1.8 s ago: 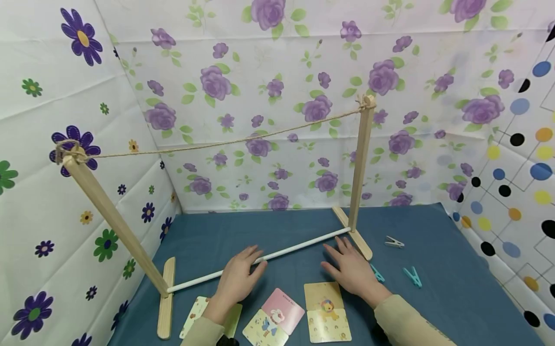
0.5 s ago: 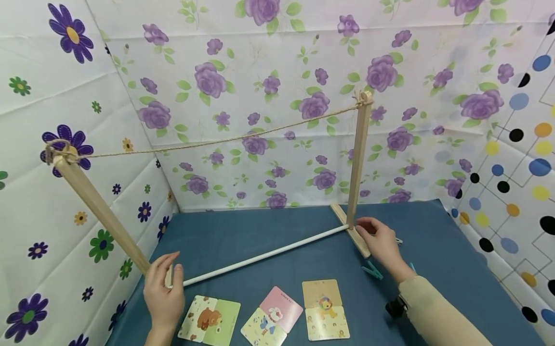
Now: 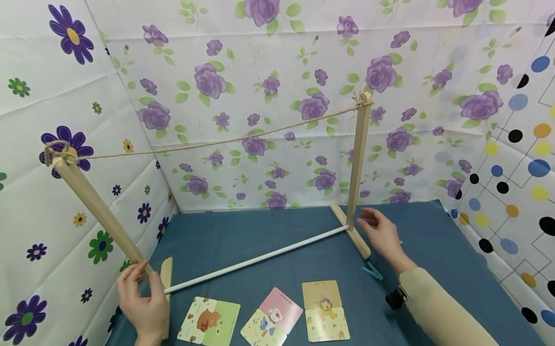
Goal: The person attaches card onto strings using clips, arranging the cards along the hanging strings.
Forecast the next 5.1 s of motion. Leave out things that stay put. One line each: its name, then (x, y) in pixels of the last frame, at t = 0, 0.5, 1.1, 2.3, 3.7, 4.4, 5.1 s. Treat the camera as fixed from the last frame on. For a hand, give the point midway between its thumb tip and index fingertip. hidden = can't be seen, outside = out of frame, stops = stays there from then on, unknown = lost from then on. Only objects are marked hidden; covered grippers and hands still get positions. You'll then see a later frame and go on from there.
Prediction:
wooden rack with string and white crossbar: (261, 258) (261, 258) (261, 258) (261, 257) (265, 253) (270, 247) (277, 240)
left hand: (150, 263) (140, 260) (143, 256) (149, 258) (152, 245) (164, 231) (174, 216)
right hand: (354, 212) (351, 204) (348, 199) (345, 200) (350, 201) (356, 203) (364, 205)

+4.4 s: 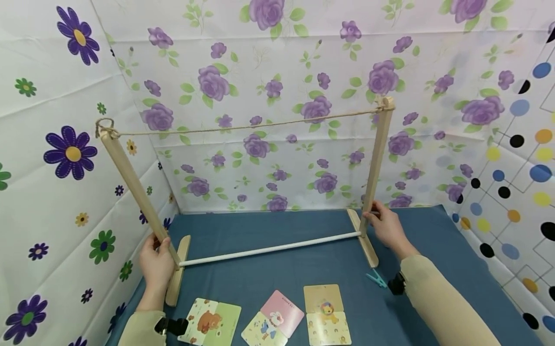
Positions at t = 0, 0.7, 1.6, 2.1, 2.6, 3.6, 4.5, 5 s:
wooden rack with string and white crossbar: (271, 249) (278, 242) stops
left hand: (165, 231) (176, 217) (180, 212) (179, 212) (181, 212) (177, 231) (218, 251) (245, 264)
right hand: (358, 206) (365, 208) (366, 208) (367, 208) (368, 209) (374, 228) (388, 251) (395, 258)

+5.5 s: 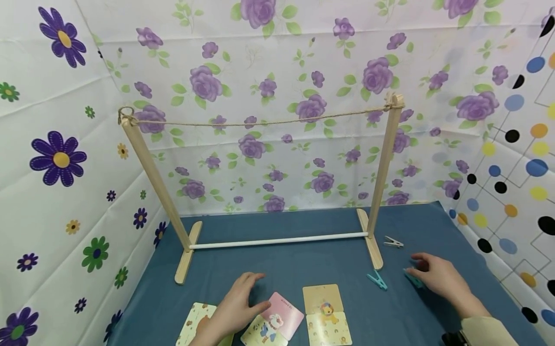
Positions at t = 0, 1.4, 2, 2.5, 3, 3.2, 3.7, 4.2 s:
left hand: (265, 286) (274, 312) (273, 311) (273, 310) (273, 310) (274, 311) (273, 310) (269, 306)

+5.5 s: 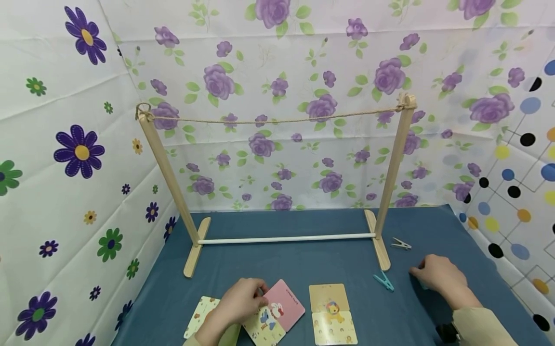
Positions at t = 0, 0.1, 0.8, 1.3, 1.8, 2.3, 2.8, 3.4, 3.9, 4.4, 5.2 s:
pink and yellow cartoon card: (274, 314) (273, 313) (271, 305) (272, 295) (269, 291) (265, 286) (260, 279) (255, 268) (252, 260) (246, 249) (239, 226)
teal clothespin: (421, 281) (421, 282) (410, 275) (400, 261) (388, 249) (376, 237) (363, 230) (356, 220) (351, 209) (341, 196) (325, 180)
left hand: (268, 296) (267, 296) (263, 288) (262, 280) (258, 278) (253, 273) (246, 267) (242, 256) (237, 251) (231, 241) (223, 221)
right hand: (407, 271) (407, 271) (402, 264) (396, 255) (383, 246) (375, 233) (364, 228) (359, 217) (354, 206) (345, 192) (330, 176)

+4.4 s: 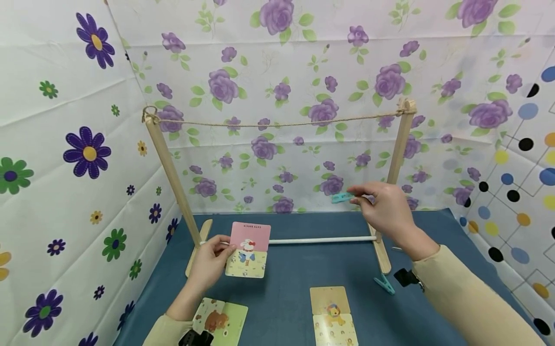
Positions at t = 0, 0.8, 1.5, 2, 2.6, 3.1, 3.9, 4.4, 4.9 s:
pink and yellow cartoon card: (248, 250) (241, 227) (230, 205) (227, 194) (223, 184) (223, 172) (221, 164) stops
teal clothespin: (343, 198) (327, 183) (311, 176) (302, 160) (269, 138) (256, 118) (236, 122) (234, 130) (230, 135)
left hand: (233, 242) (225, 222) (215, 202) (211, 192) (207, 179) (207, 169) (205, 161) stops
right hand: (347, 194) (332, 178) (316, 171) (306, 156) (278, 133) (264, 114) (243, 117) (238, 125) (231, 130)

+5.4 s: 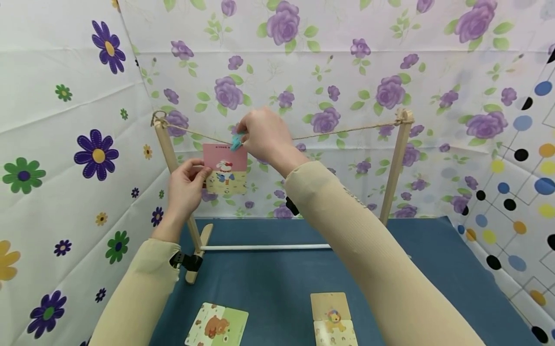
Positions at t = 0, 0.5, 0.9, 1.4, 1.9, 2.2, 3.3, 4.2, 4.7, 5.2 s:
left hand: (208, 166) (207, 165) (208, 168) (208, 167) (200, 165) (195, 171) (213, 198) (222, 222) (230, 232) (235, 245)
right hand: (238, 138) (238, 139) (235, 141) (235, 141) (235, 136) (254, 149) (283, 174) (293, 198) (304, 212) (311, 228)

